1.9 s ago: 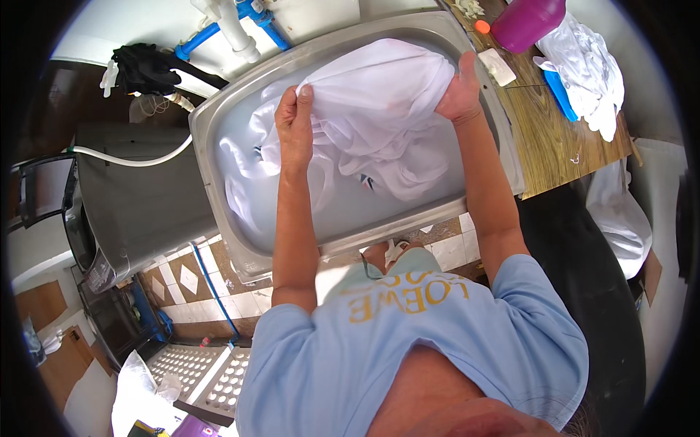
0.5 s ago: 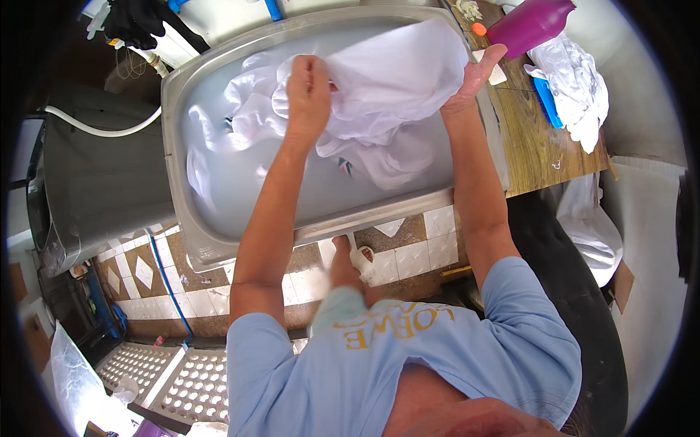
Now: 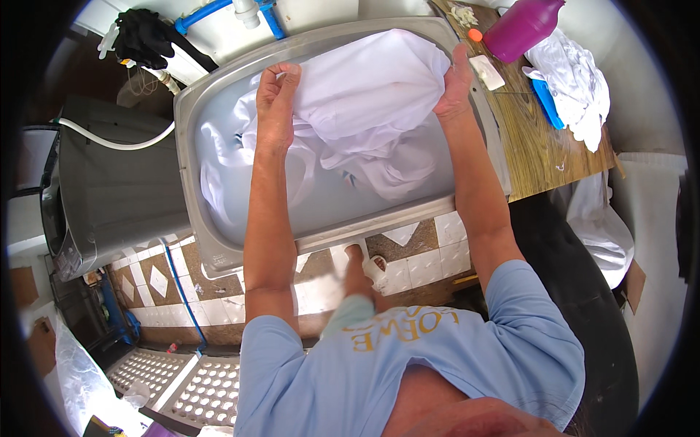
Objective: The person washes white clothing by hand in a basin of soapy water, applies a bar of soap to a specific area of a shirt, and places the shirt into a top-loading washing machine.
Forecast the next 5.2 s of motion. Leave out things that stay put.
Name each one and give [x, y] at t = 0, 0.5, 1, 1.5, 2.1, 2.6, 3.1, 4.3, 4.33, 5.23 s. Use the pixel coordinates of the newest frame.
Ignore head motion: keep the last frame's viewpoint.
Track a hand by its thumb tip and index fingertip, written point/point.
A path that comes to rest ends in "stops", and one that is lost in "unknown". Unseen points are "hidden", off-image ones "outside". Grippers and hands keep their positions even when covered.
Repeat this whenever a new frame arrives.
white shirt with colorful print: [361, 101] [358, 102] [355, 103] [353, 114] [346, 117] [361, 109] [366, 105] [363, 95] [364, 99] [356, 108]
left hand: [299, 68]/[299, 70] [299, 72]/[312, 71] [333, 78]/[328, 78] [372, 62]/[376, 73] [415, 73]/[405, 79] [421, 64]/[415, 67] [460, 111]/[436, 112] [338, 34]/[354, 34] [352, 36]/[368, 38] [412, 77]/[400, 78]
right hand: [461, 43]/[406, 41] [415, 65]/[388, 55] [396, 76]/[384, 61] [377, 64]/[365, 64] [406, 63]/[384, 55] [406, 72]/[392, 57] [404, 76]/[391, 66] [438, 46]/[404, 38] [428, 47]/[397, 40] [414, 73]/[394, 60]

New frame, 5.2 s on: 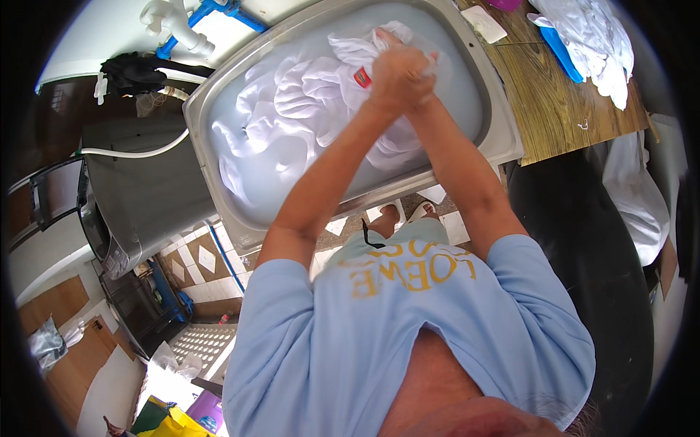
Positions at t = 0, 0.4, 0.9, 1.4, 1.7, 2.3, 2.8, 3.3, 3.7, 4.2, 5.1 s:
white shirt with colorful print: [345, 85] [364, 74] [367, 87] [360, 68] [363, 74] [366, 72] [349, 83] [366, 68] [362, 68] [374, 67] [365, 68]
left hand: [396, 43]/[384, 46] [347, 48]/[331, 51] [349, 67]/[341, 64] [338, 37]/[346, 26] [428, 48]/[417, 52] [321, 12]/[335, 33] [392, 27]/[384, 34] [307, 43]/[319, 62] [292, 56]/[305, 56] [298, 53]/[306, 52] [294, 47]/[287, 39]
right hand: [394, 39]/[372, 30] [406, 15]/[396, 22] [382, 50]/[397, 49] [405, 14]/[384, 15] [410, 31]/[403, 24] [407, 9]/[383, 16] [388, 33]/[369, 33] [425, 6]/[393, 13] [462, 0]/[394, 3] [462, 3]/[405, 4] [436, 3]/[399, 4]

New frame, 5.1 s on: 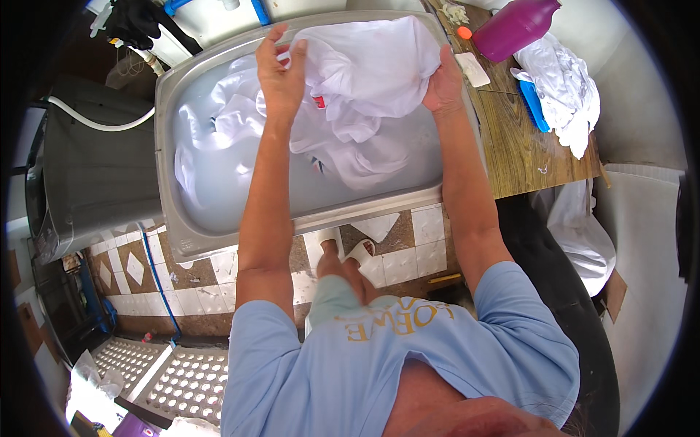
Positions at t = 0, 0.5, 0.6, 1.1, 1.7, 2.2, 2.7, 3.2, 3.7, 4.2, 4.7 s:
white shirt with colorful print: [361, 83] [351, 79] [348, 85] [348, 94] [343, 95] [350, 98] [340, 86] [336, 93] [351, 75] [370, 87] [370, 83]
left hand: [304, 41]/[300, 32] [293, 45]/[300, 53] [296, 46]/[301, 56] [360, 62]/[355, 62] [404, 64]/[396, 67] [358, 73]/[335, 70] [431, 77]/[421, 71] [402, 67]/[396, 71] [288, 28]/[280, 58] [349, 95]/[344, 80] [332, 46]/[329, 48]
right hand: [447, 41]/[409, 34] [426, 42]/[402, 37] [402, 47]/[393, 46] [413, 48]/[382, 51] [396, 60]/[374, 62] [388, 58]/[392, 64] [407, 51]/[396, 48] [393, 57]/[376, 57] [443, 42]/[400, 45] [463, 52]/[414, 48] [459, 53]/[423, 53]

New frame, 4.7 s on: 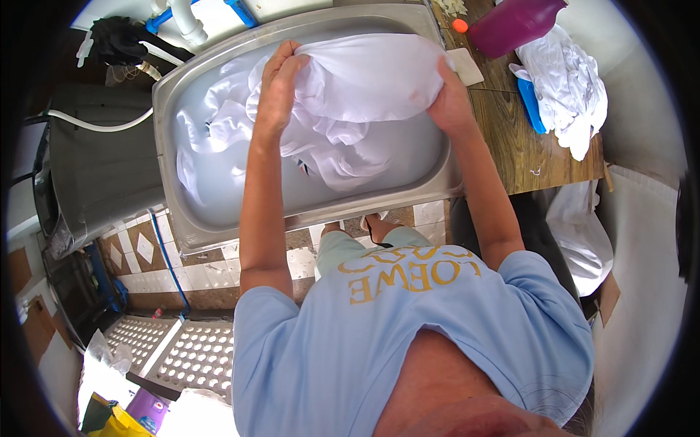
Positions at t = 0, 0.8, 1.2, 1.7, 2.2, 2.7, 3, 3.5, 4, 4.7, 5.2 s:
white shirt with colorful print: [352, 87] [335, 88] [320, 96] [344, 84] [342, 95] [332, 96] [316, 101] [349, 84] [348, 83] [351, 78] [337, 88]
left hand: [311, 56]/[310, 55] [338, 40]/[351, 38] [351, 37]/[346, 46] [305, 39]/[299, 62] [351, 96]/[339, 75] [429, 98]/[422, 93] [376, 52]/[368, 57] [313, 37]/[318, 62] [306, 42]/[314, 63] [310, 61]/[308, 64] [283, 93]/[280, 100]
right hand: [446, 54]/[411, 51] [368, 38]/[354, 42] [350, 43]/[334, 51] [424, 31]/[390, 36] [383, 51]/[382, 49] [394, 63]/[372, 52] [372, 52]/[358, 49] [443, 42]/[408, 43] [456, 37]/[402, 34] [450, 33]/[404, 29] [439, 32]/[398, 31]

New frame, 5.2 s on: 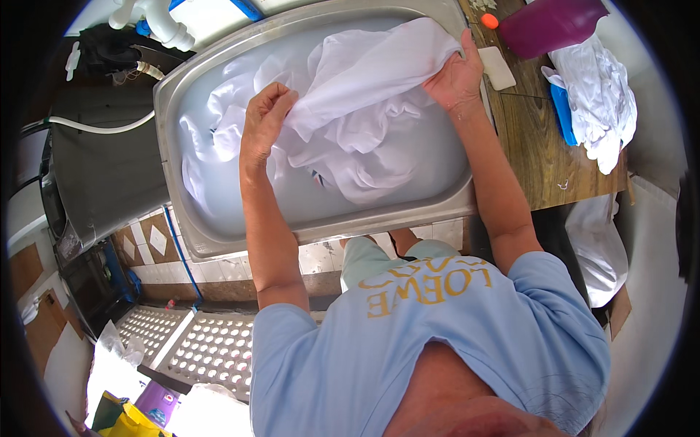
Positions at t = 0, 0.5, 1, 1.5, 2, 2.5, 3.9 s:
left hand: [295, 93]/[292, 101] [330, 83]/[321, 80] [280, 65]/[283, 64] [270, 65]/[275, 64] [349, 100]/[311, 50] [355, 120]/[344, 67] [384, 53]/[370, 64]
right hand: [469, 29]/[423, 25] [447, 17]/[418, 19] [462, 28]/[420, 22] [429, 31]/[409, 31] [439, 29]/[404, 27] [474, 32]/[427, 23] [375, 52]/[354, 52]

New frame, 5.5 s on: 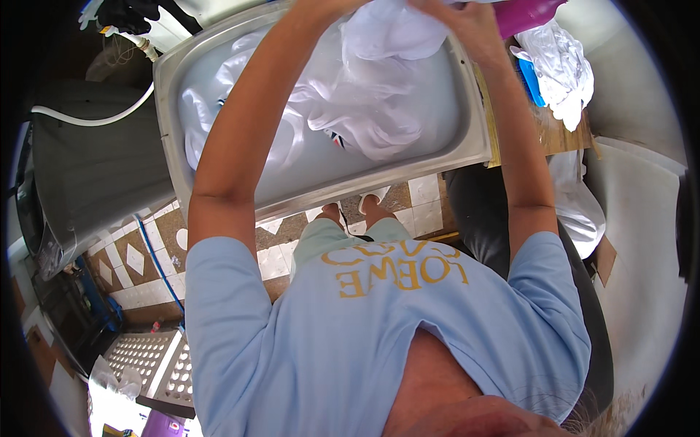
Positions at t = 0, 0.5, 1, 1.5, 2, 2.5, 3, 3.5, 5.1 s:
white shirt with colorful print: [383, 49] [422, 39] [459, 33] [412, 65] [415, 50] [450, 58] [386, 109] [398, 93] hidden
left hand: outside [358, 35]/[363, 15] [355, 38]/[359, 28] [371, 24]/[367, 20] outside outside [334, 121]/[313, 136] [270, 113]/[284, 91] unknown

